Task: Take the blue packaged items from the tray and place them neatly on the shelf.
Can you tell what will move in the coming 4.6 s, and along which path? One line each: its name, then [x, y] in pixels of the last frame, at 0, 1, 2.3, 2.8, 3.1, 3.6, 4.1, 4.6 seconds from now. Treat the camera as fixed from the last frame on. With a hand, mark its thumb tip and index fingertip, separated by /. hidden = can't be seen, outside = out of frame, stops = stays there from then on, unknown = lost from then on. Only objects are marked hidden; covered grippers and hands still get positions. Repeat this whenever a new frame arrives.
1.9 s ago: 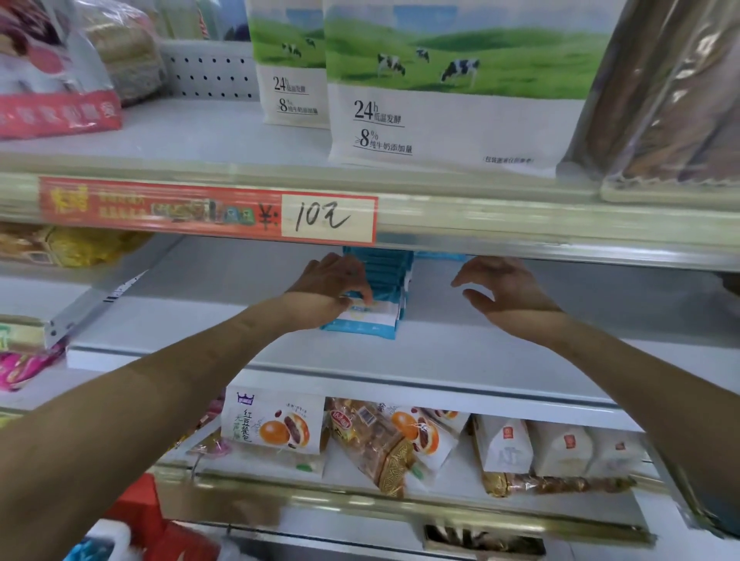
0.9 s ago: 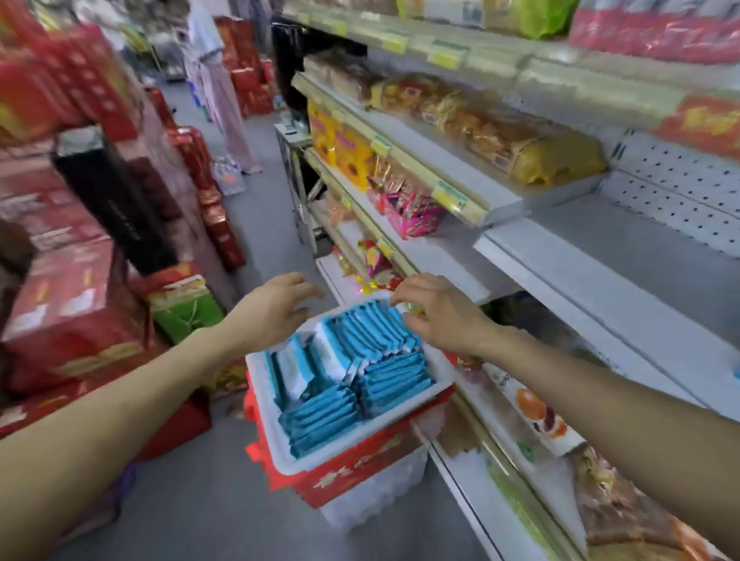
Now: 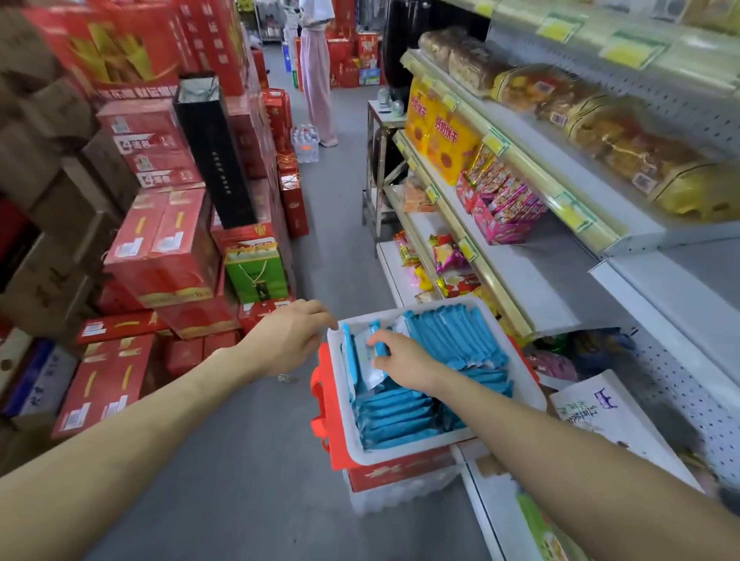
blue and white wipes packet: [377, 345] [458, 335] outside outside outside outside outside outside
blue and white wipes packet: [351, 357] [350, 372] outside outside outside outside outside outside
left hand: [315, 335]/[335, 328] [347, 359]/[357, 369] outside outside outside outside outside outside
right hand: [380, 357]/[371, 347] [490, 340]/[462, 328] outside outside outside outside outside outside

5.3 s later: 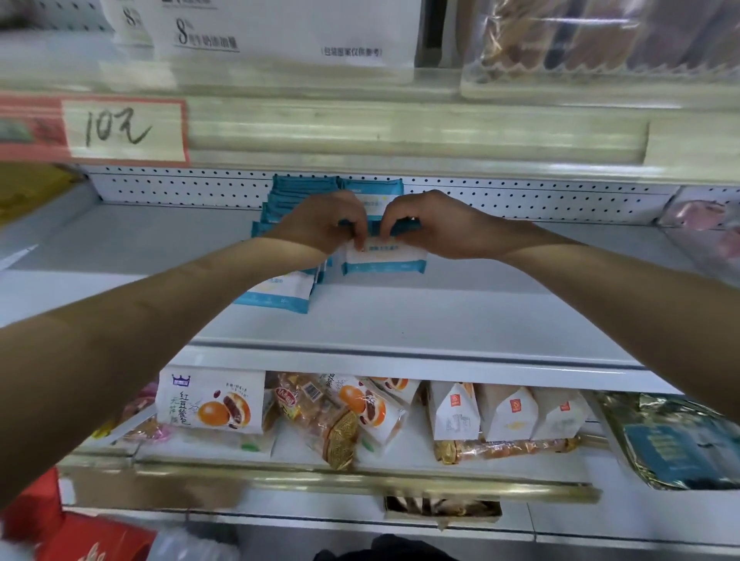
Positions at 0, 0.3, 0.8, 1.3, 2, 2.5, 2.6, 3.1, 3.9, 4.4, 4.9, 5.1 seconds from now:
blue and white wipes packet: [384, 249] [384, 227] [360, 211] [351, 213] hidden hidden hidden hidden hidden hidden hidden hidden
left hand: [350, 235]/[359, 249] [258, 218]/[278, 230] [67, 297]/[96, 293] outside outside outside unknown
right hand: [400, 237]/[388, 240] [399, 214]/[386, 224] [378, 202]/[371, 203] [380, 199]/[373, 198] outside outside outside outside outside outside outside outside

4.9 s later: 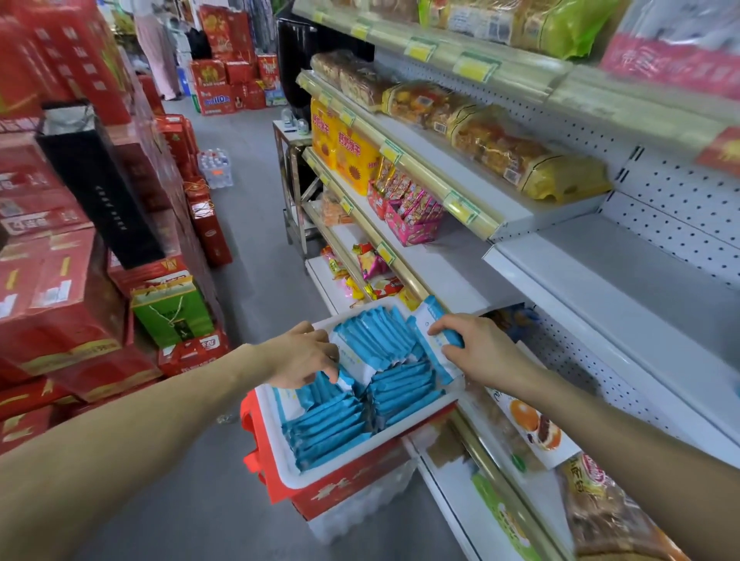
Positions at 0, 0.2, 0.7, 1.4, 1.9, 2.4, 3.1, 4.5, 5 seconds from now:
blue and white wipes packet: [435, 338] [461, 334] [623, 331] outside outside outside outside hidden hidden
blue and white wipes packet: [341, 376] [346, 367] [511, 315] [709, 364] [699, 346] outside outside outside outside
left hand: [311, 375]/[337, 380] [325, 360]/[349, 365] [482, 313]/[524, 316] [666, 356]/[727, 366] [659, 339]/[708, 343] outside outside outside [723, 357]/outside
right hand: [448, 347]/[432, 333] [475, 342]/[459, 328] [648, 351]/[626, 329] outside outside outside outside outside unknown

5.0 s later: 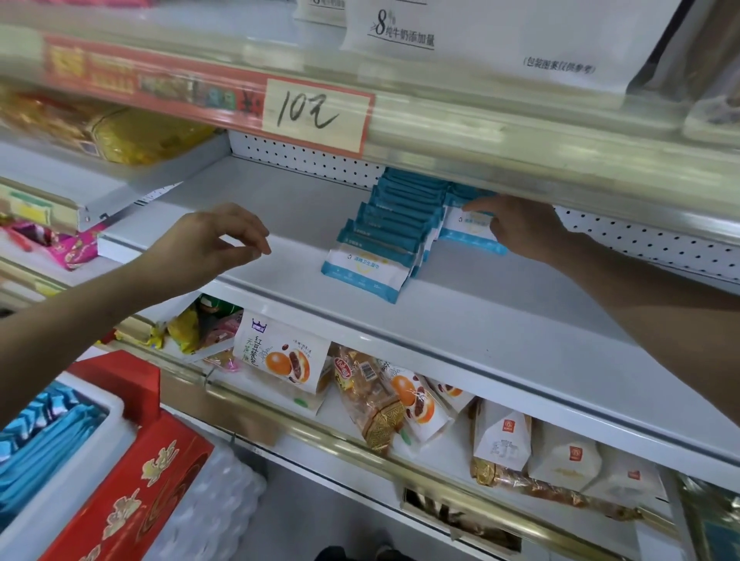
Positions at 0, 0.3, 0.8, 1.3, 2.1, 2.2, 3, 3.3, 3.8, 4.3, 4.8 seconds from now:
blue and white wipes packet: hidden hidden hidden outside outside outside outside outside outside outside [1, 425]
left hand: [256, 257]/[267, 256] [176, 291]/[188, 287] outside outside outside outside outside outside outside outside outside

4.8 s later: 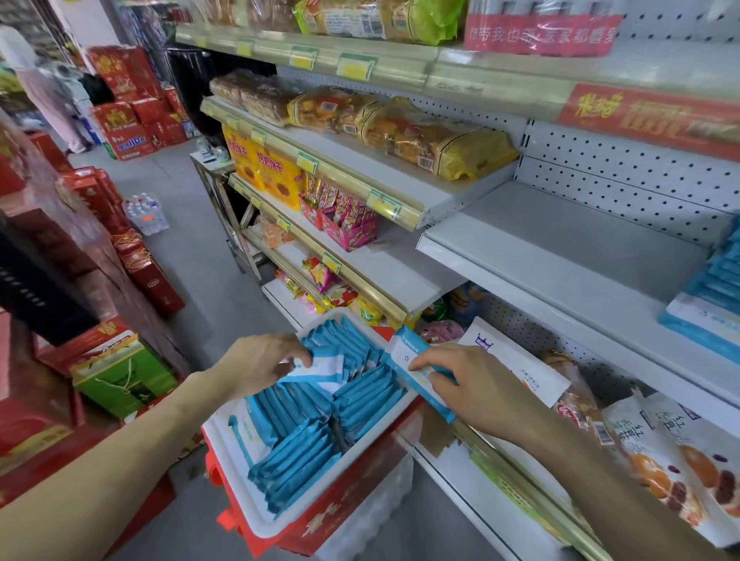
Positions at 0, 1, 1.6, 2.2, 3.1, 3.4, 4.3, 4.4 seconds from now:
blue and white wipes packet: [419, 370] outside outside outside outside hidden hidden hidden
blue and white wipes packet: [314, 370] outside outside outside outside outside hidden hidden
left hand: [289, 362]/[311, 364] [677, 297]/[729, 306] outside outside outside [722, 326]/outside [297, 394]/[303, 379] [286, 400]/[287, 386]
right hand: [433, 369]/[413, 365] outside outside outside outside outside [549, 271]/[534, 264] [470, 293]/[455, 289]

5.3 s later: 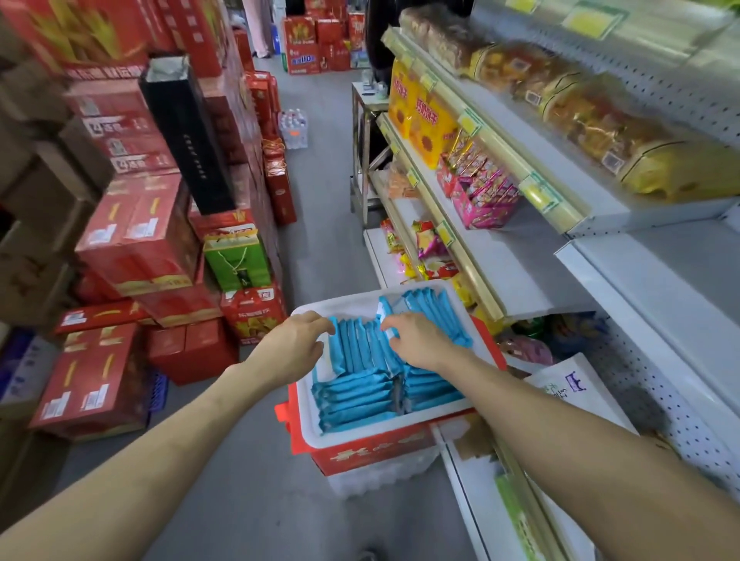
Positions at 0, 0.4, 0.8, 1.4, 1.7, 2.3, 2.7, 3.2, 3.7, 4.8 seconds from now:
blue and white wipes packet: [388, 318] [428, 303] [484, 314] [491, 327] [494, 333] [523, 326] [688, 332] outside outside outside
blue and white wipes packet: hidden [411, 331] [411, 331] [393, 337] [398, 340] [427, 297] [620, 299] outside outside outside
left hand: [315, 341]/[332, 330] [347, 332]/[364, 323] [400, 324]/[424, 306] [382, 319]/[391, 323] [379, 313]/[383, 331] [407, 292]/[431, 305] [561, 281]/[596, 289] outside outside outside
right hand: [396, 336]/[384, 324] [446, 316]/[423, 304] [505, 328]/[481, 313] [503, 339]/[484, 321] [506, 344]/[488, 326] [542, 334]/[522, 322] [723, 351]/[693, 329] outside outside outside

